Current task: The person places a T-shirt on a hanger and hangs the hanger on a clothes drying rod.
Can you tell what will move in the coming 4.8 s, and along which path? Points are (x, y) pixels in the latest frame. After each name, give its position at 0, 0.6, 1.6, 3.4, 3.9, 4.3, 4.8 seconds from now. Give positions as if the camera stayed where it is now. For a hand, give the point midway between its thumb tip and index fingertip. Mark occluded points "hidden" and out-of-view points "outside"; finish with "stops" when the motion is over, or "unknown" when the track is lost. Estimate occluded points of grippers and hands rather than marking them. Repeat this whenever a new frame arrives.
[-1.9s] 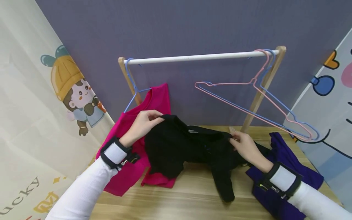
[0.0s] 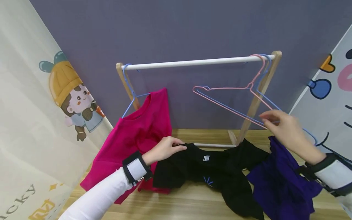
pink hanger: (249, 93) (249, 93) (243, 92) (263, 128) (251, 133) (242, 137) (226, 141)
left hand: (188, 148) (186, 152) (184, 150) (179, 150) (181, 153) (182, 160) (183, 160)
right hand: (265, 119) (271, 106) (262, 99) (292, 132) unknown

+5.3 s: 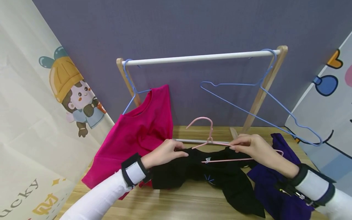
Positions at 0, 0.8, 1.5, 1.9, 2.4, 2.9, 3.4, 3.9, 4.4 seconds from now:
black T-shirt: (209, 170) (209, 168) (207, 164) (207, 164) (208, 163) (210, 164) (217, 163) (217, 166) (216, 166)
pink hanger: (217, 139) (197, 140) (190, 132) (185, 131) (185, 134) (181, 139) (185, 145) (191, 145) (198, 145)
left hand: (188, 157) (194, 146) (188, 139) (184, 138) (183, 139) (179, 146) (182, 151) (188, 151) (194, 149)

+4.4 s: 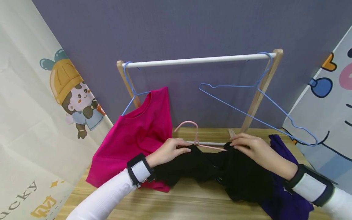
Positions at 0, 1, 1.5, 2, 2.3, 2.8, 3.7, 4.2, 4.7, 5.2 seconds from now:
black T-shirt: (215, 166) (216, 171) (218, 178) (217, 183) (217, 184) (211, 180) (206, 157) (205, 159) (197, 155) (189, 148)
pink hanger: (197, 145) (200, 149) (201, 154) (202, 159) (206, 159) (208, 157) (206, 117) (194, 100) (182, 87) (170, 83)
left hand: (193, 150) (196, 152) (195, 156) (189, 162) (187, 160) (190, 147) (179, 136) (179, 155) (177, 163) (172, 164)
right hand: (237, 148) (232, 162) (242, 181) (249, 197) (255, 205) outside (220, 176) (199, 151) (184, 137) (171, 131)

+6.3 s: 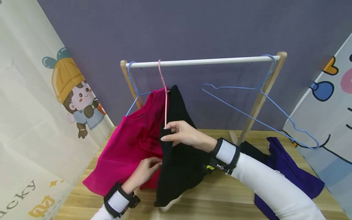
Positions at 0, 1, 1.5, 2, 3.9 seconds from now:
black T-shirt: (181, 156) (169, 151) stops
purple T-shirt: (291, 171) (291, 171) (291, 171) (291, 171) (249, 184)
left hand: (164, 165) (167, 145) (227, 136) (282, 169) (206, 153)
right hand: (163, 138) (187, 144) (231, 157) (264, 181) (248, 155)

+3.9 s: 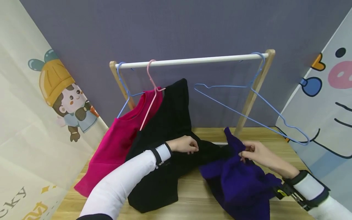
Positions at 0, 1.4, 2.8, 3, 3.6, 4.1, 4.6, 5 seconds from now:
purple T-shirt: (241, 180) (216, 153) (212, 164) (210, 164) (213, 166) (225, 163) (227, 168) (225, 178)
left hand: (200, 152) (195, 153) (193, 134) (192, 135) (189, 143) (188, 151) (199, 149) (208, 160)
right hand: (240, 152) (231, 109) (225, 158) (219, 158) (233, 148) (255, 140) (266, 156) (273, 117)

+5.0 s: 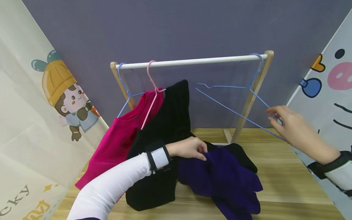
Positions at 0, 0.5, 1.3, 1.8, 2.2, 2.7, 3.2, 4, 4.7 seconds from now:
purple T-shirt: (223, 177) (220, 177) (218, 176) stops
blue hanger: (249, 93) (249, 92) (252, 104) (271, 122) (274, 128) (271, 131) (264, 133) (253, 135) (237, 137)
left hand: (207, 160) (206, 165) (198, 155) (194, 148) (192, 147) (194, 148) (193, 147) (195, 147) (209, 143)
right hand: (272, 117) (267, 101) (272, 109) (295, 126) (301, 130) (295, 134) (285, 137) (275, 139) (258, 142)

